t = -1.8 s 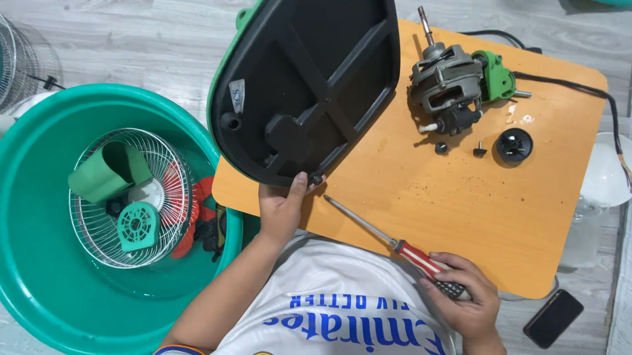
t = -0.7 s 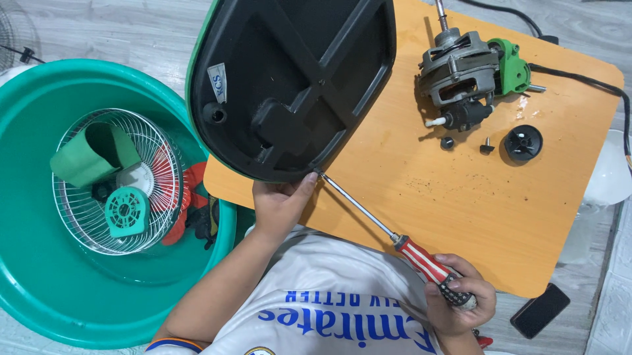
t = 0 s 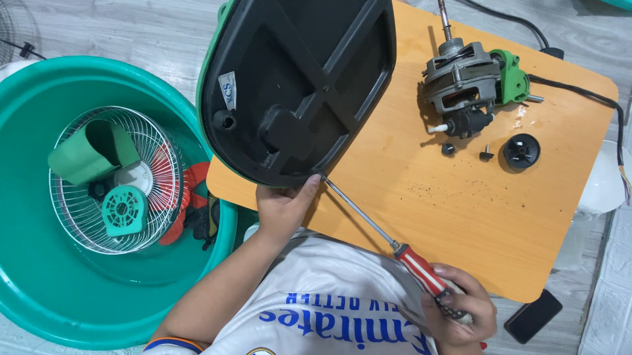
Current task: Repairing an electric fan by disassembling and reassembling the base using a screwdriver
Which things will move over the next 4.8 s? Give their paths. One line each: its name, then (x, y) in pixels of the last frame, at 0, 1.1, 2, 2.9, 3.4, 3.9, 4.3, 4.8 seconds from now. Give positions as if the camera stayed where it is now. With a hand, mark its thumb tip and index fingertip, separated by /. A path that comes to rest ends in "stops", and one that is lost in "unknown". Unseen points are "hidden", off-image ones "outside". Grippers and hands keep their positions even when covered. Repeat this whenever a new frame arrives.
green fan base with black underside: (298, 81) (300, 64) (299, 66) (305, 63) (302, 64) (345, 53) (316, 47) (311, 48)
screwdriver with stars-and-stripes handle: (400, 249) (390, 248) (404, 238) (410, 229) (407, 232) (413, 234) (411, 229) (401, 233)
left hand: (317, 180)/(309, 179) (313, 171)/(307, 164) (316, 172)/(312, 168) (318, 170)/(315, 166) (322, 172)/(322, 169) (325, 172)/(326, 163) (329, 171)/(327, 171) (323, 168)/(322, 166)
right hand: (427, 291)/(452, 297) (415, 304)/(452, 310) (433, 287)/(475, 281) (445, 260)/(429, 232) (440, 284)/(417, 236) (453, 256)/(419, 228) (435, 267)/(418, 228) (411, 254)/(393, 223)

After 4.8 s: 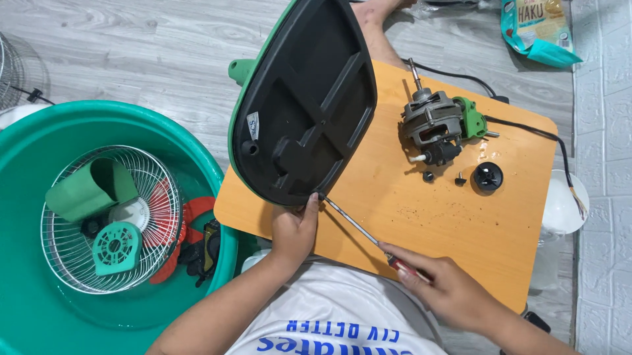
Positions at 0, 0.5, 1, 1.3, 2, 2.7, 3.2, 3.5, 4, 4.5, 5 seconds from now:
green fan base with black underside: (303, 101) (301, 105) (291, 106) (290, 107) (286, 109) (286, 110) (293, 110) (299, 109) (292, 110) (277, 102) (274, 109)
screwdriver with stars-and-stripes handle: (389, 254) (390, 261) (424, 262) (428, 262) (397, 254) (397, 253) (394, 252) (399, 247) (391, 257) (396, 238) (391, 246)
left hand: (316, 199)/(315, 198) (314, 200)/(308, 191) (313, 201)/(307, 193) (317, 203)/(308, 197) (314, 202)/(307, 198) (311, 205)/(305, 195) (314, 202)/(312, 200) (313, 204)/(306, 192) (312, 201)/(309, 194) (309, 196)/(294, 189) (302, 190)/(303, 187)
right hand: (399, 273)/(381, 247) (411, 258)/(382, 244) (442, 325)/(456, 317) (461, 321)/(495, 319) (442, 300)/(467, 292) (432, 286)/(449, 299) (420, 300)/(465, 282) (432, 279)/(463, 264) (428, 302)/(428, 272) (435, 267)/(425, 251) (434, 281)/(402, 247)

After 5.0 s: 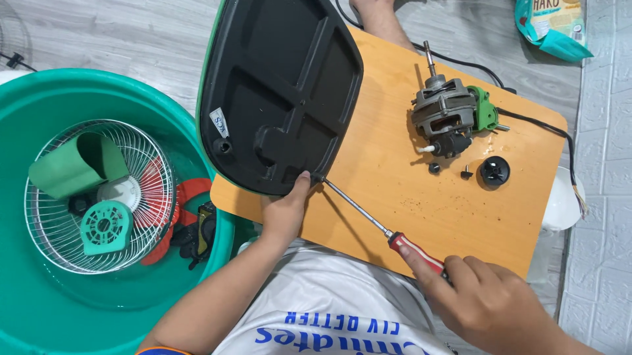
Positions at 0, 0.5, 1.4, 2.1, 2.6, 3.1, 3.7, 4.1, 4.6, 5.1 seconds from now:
green fan base with black underside: (280, 89) (304, 93) (401, 147) (306, 123) (285, 104) (290, 108) (336, 124) (312, 119) (316, 84) (347, 92)
screwdriver with stars-and-stripes handle: (395, 240) (406, 235) (392, 257) (381, 263) (376, 264) (376, 250) (376, 254) (367, 269) (403, 270) (394, 259)
left hand: (304, 177)/(306, 173) (312, 182)/(307, 171) (324, 195)/(303, 157) (305, 196)/(298, 184) (302, 191)/(302, 185) (307, 191)/(320, 193) (300, 196)/(298, 185) (303, 194)/(296, 183) (311, 180)/(307, 176) (325, 184)/(313, 163)
right hand: (436, 277)/(407, 242) (445, 262)/(424, 239) (409, 285)/(399, 255) (415, 278)/(385, 260) (386, 296)/(383, 268) (383, 276)/(368, 237) (388, 254)/(365, 233) (368, 272)/(350, 241) (392, 312)/(392, 260) (387, 294)/(393, 255)

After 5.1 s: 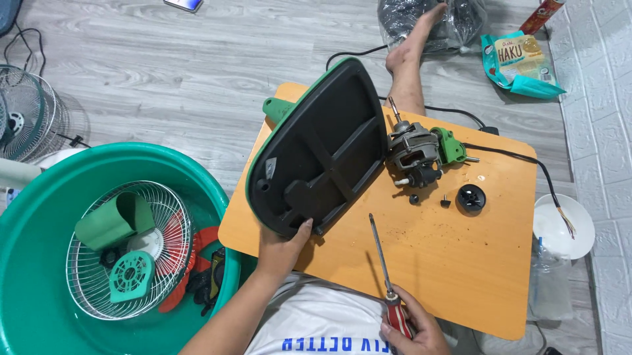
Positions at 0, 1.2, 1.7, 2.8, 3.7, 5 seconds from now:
green fan base with black underside: (318, 148) (287, 170) (274, 181) (271, 185) (270, 184) (215, 158)
screwdriver with stars-and-stripes handle: (390, 293) (390, 311) (386, 303) (387, 303) (387, 306) (372, 270)
left hand: (309, 224)/(298, 207) (312, 241)/(309, 232) (309, 243)/(307, 236) (308, 243)/(306, 237) (306, 248)/(302, 230) (253, 211)/(257, 207)
right hand: (386, 330)/(389, 289) (418, 347)/(447, 345) (409, 336)/(446, 341) (412, 344)/(445, 343) outside/(439, 329) (401, 313)/(398, 295)

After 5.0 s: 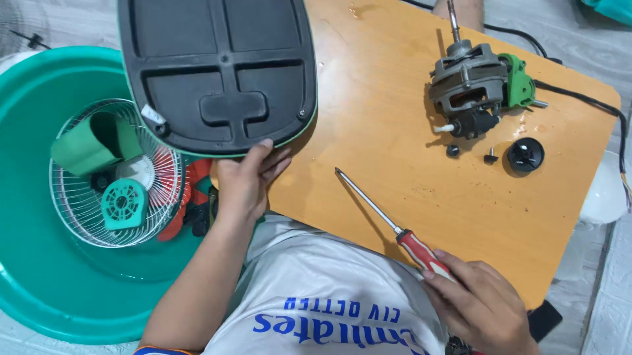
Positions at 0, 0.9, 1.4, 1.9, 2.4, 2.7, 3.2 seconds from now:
green fan base with black underside: (219, 67) (320, 24) (360, 53) (443, 116) (465, 186) (440, 178) (429, 177)
screwdriver with stars-and-stripes handle: (403, 237) (460, 131) (459, 189) (540, 175) outside (615, 141) (595, 137)
left hand: (266, 146)/(270, 141) (292, 138)/(266, 104) (309, 155)/(286, 119) (360, 206)/(332, 169) (370, 232)/(386, 226) (368, 249)/(367, 187) (478, 176)/(501, 80)
right hand: (429, 289)/(432, 272) (496, 189)/(511, 168) (490, 235)/(502, 216) (586, 247)/(589, 228) (630, 217)/(615, 166) (600, 202)/(581, 161) (585, 194)/(561, 160)

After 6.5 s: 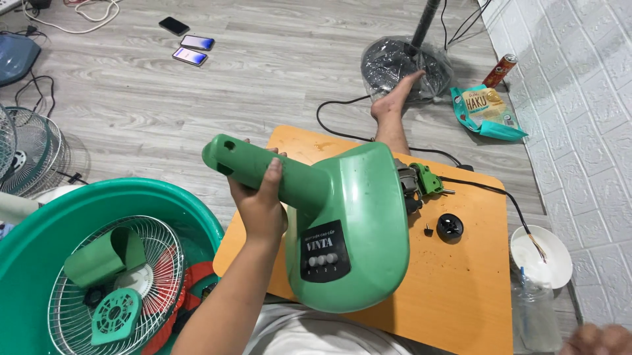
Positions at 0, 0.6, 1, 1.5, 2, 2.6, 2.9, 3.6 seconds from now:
green fan base with black underside: (346, 219) (351, 193) (353, 196) (352, 195) (341, 195) (337, 205) (334, 201) (321, 204)
screwdriver with stars-and-stripes handle: hidden (438, 320) (412, 309) (379, 295) (345, 293) (446, 325) (520, 333) (456, 296)
left hand: (278, 166)/(247, 146) (256, 166)/(259, 155) (264, 173)/(276, 163) (277, 173)/(292, 173) (274, 177)/(296, 174) (278, 190)/(303, 193) (283, 231)/(309, 212) (347, 312)/(347, 280)
right hand: (610, 343)/(602, 349) (429, 292)/(428, 251) (382, 319)/(403, 251) (359, 294)/(364, 242) (339, 292)/(327, 244) (411, 329)/(424, 294) outside/(613, 323) (524, 296)/(534, 298)

